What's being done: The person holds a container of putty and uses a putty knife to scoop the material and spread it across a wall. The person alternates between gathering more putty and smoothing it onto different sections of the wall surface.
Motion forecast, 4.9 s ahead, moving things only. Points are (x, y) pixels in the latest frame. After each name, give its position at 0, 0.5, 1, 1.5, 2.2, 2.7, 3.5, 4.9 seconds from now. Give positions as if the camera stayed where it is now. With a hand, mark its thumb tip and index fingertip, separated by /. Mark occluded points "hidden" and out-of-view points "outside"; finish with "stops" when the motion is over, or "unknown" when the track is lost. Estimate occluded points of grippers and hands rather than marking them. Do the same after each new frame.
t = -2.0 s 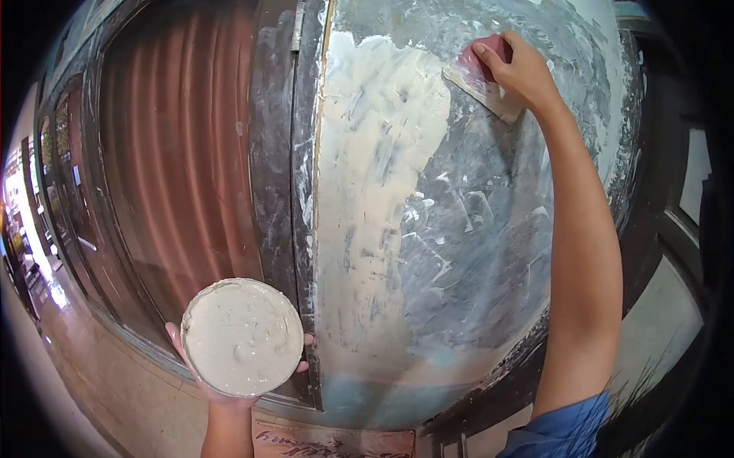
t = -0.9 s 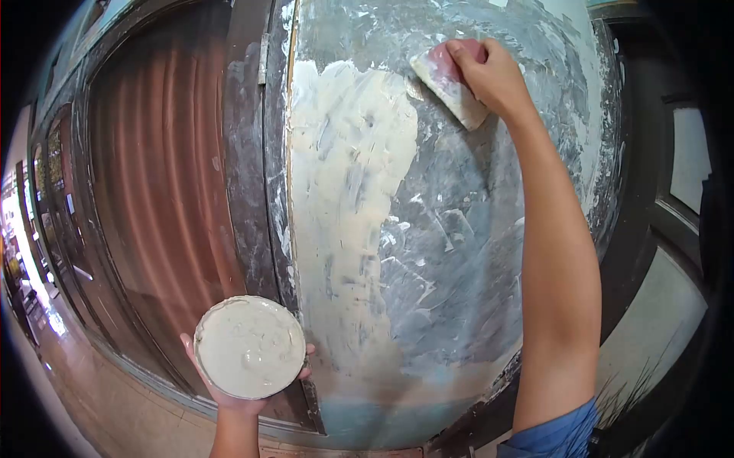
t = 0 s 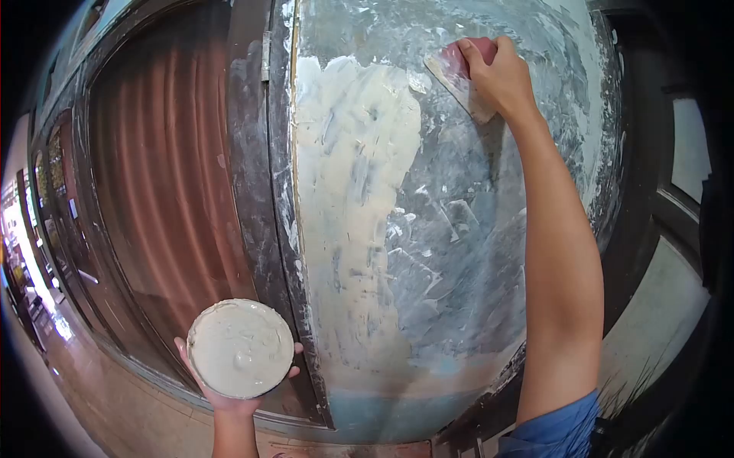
round tub of putty: (240, 349) (233, 348) (248, 349) (279, 352) (341, 308) (340, 319) (297, 341) (256, 342)
red putty knife: (461, 76) (459, 73) (442, 83) (452, 65) (451, 212) (446, 251) (458, 162) (442, 99)
left hand: (175, 339)/(236, 305) (169, 337)/(231, 305) (177, 344)/(244, 302) (199, 352)/(272, 306) (249, 293)/(341, 249) (248, 302)/(330, 257) (209, 319)/(301, 281) (177, 327)/(254, 285)
right hand: (460, 43)/(485, 50) (449, 47)/(477, 46) (431, 56)/(458, 50) (449, 36)/(475, 39) (467, 244)/(457, 236) (457, 295)/(445, 285) (472, 139)/(481, 127) (444, 69)/(467, 67)

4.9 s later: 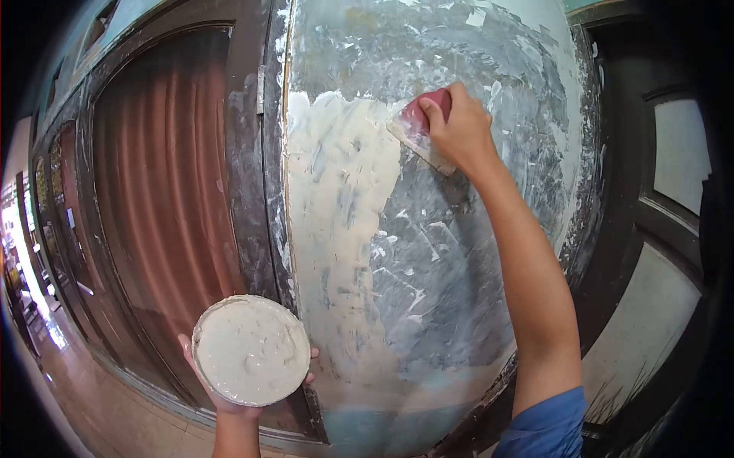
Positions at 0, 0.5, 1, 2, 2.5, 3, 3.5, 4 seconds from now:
round tub of putty: (251, 350) (246, 352) (255, 328) (288, 349) (314, 336) (305, 331) stops
red putty knife: (421, 128) (450, 113) (361, 259) (332, 321) (409, 207) (447, 112) (445, 104) (441, 112)
left hand: (180, 335)/(251, 300) (178, 335)/(248, 303) (183, 307)/(260, 279) (212, 324)/(292, 298) (236, 311)/(323, 285) (224, 320)/(304, 279) stops
right hand: (423, 101)/(445, 97) (458, 82)/(479, 88) (371, 252)/(378, 224) (323, 309)/(331, 281) (404, 189)/(419, 171) (451, 87)/(463, 82) (450, 78)/(463, 70) (445, 83)/(455, 75)

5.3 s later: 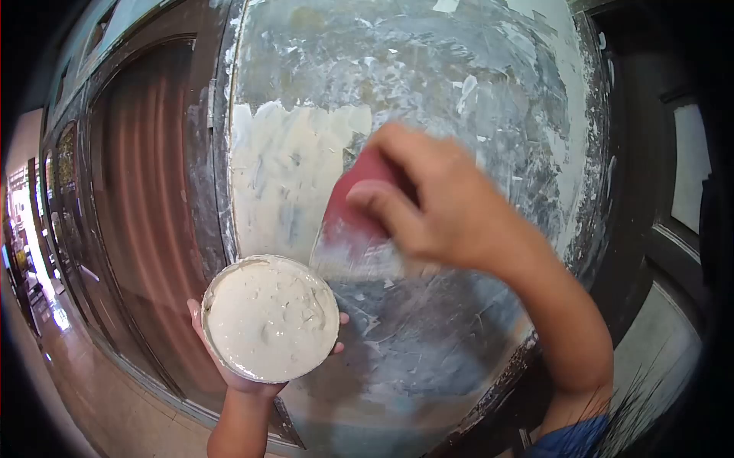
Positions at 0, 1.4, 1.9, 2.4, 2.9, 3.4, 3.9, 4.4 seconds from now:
round tub of putty: (271, 318) (295, 322) (267, 328) (249, 328) (238, 331) (236, 335) (234, 337) (230, 340)
red putty knife: (361, 226) (365, 271) (418, 113) (417, 117) (415, 112) (417, 102) (403, 104) (426, 102)
left hand: (189, 298)/(276, 261) (217, 300)/(307, 269) (194, 311)/(273, 277) (181, 313)/(251, 279) (171, 321)/(235, 284) (166, 327)/(227, 286) (164, 328)/(225, 288) (158, 331)/(220, 289)
right hand: (360, 191)/(380, 165) (354, 252)/(371, 225) (421, 76)/(441, 73) (417, 80)/(437, 76) (421, 77)/(439, 73) (420, 72)/(436, 66) (404, 76)/(421, 70) (435, 67)/(453, 68)

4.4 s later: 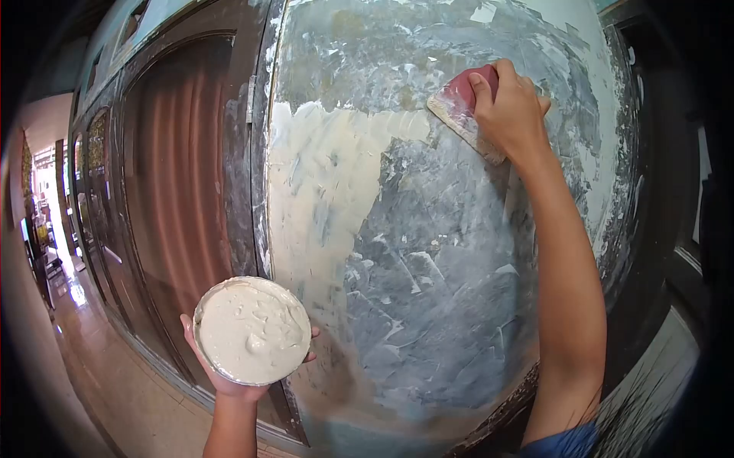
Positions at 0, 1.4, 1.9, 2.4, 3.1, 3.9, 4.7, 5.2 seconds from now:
round tub of putty: (252, 331) (327, 331) (323, 329) (299, 328) (254, 328) (253, 316) (307, 323) (302, 335)
red putty knife: (463, 111) (391, 312) (401, 304) (475, 135) (463, 125) (486, 106) (356, 335) (374, 309)
left hand: (181, 315)/(248, 281) (251, 307)/(318, 280) (249, 304)/(321, 278) (221, 305)/(309, 277) (184, 315)/(250, 281) (179, 295)/(255, 264) (230, 308)/(295, 276) (216, 317)/(280, 279)
right hand: (473, 77)/(489, 79) (385, 292)/(400, 269) (394, 283)/(409, 261) (469, 105)/(485, 96) (453, 96)/(479, 87) (483, 75)/(511, 76) (336, 315)/(366, 287) (354, 279)/(386, 261)

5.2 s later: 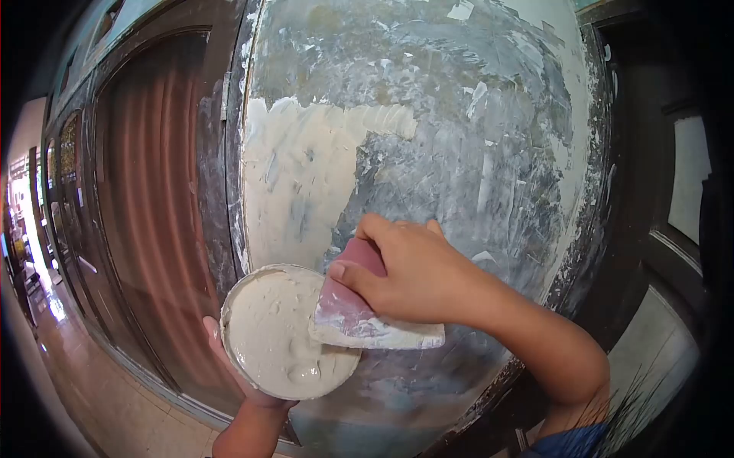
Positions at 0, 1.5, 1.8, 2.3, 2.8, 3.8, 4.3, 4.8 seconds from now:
round tub of putty: (289, 332) (251, 339) (248, 342) (249, 347) (243, 350) (225, 342) (220, 341) (216, 344)
red putty knife: (359, 301) (454, 121) (460, 118) (402, 139) (407, 134) (414, 121) (397, 129) (399, 130)
left hand: (201, 321)/(263, 277) (175, 325)/(247, 285) (172, 330)/(243, 289) (171, 335)/(243, 293) (166, 335)/(239, 295) (157, 329)/(220, 291) (152, 329)/(212, 291) (150, 330)/(210, 296)
right hand: (338, 272)/(367, 253) (454, 83)/(477, 85) (459, 76)/(479, 86) (400, 108)/(429, 101) (403, 106)/(435, 101) (409, 93)/(435, 91) (392, 104)/(421, 94) (399, 99)/(431, 97)

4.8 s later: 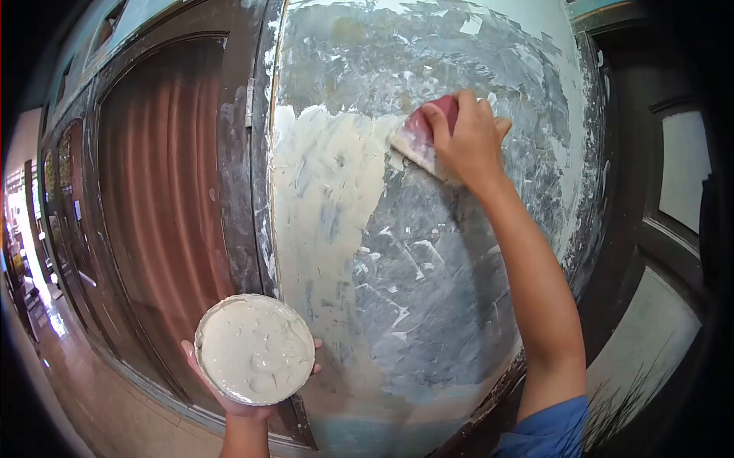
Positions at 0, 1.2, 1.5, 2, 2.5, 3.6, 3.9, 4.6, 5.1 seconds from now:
round tub of putty: (255, 349) (217, 362) (222, 368) (256, 372) (271, 370) (269, 358) (272, 360) (274, 356) (292, 363)
red putty knife: (423, 137) (409, 162) (450, 142) (472, 132) (471, 128) (464, 132) (492, 139) (455, 138) (462, 146)
left hand: (182, 341)/(245, 301) (146, 354)/(213, 315) (150, 360)/(218, 321) (178, 370)/(245, 322) (186, 375)/(254, 319) (194, 356)/(259, 311) (196, 354)/(264, 311) (195, 350)/(269, 309) (211, 353)/(294, 315)
right hand: (424, 110)/(450, 108) (404, 142)/(433, 128) (461, 110)/(486, 111) (474, 99)/(494, 99) (474, 96)/(493, 95) (474, 99)/(498, 107) (501, 108)/(521, 116) (460, 111)/(486, 115) (468, 122)/(491, 128)

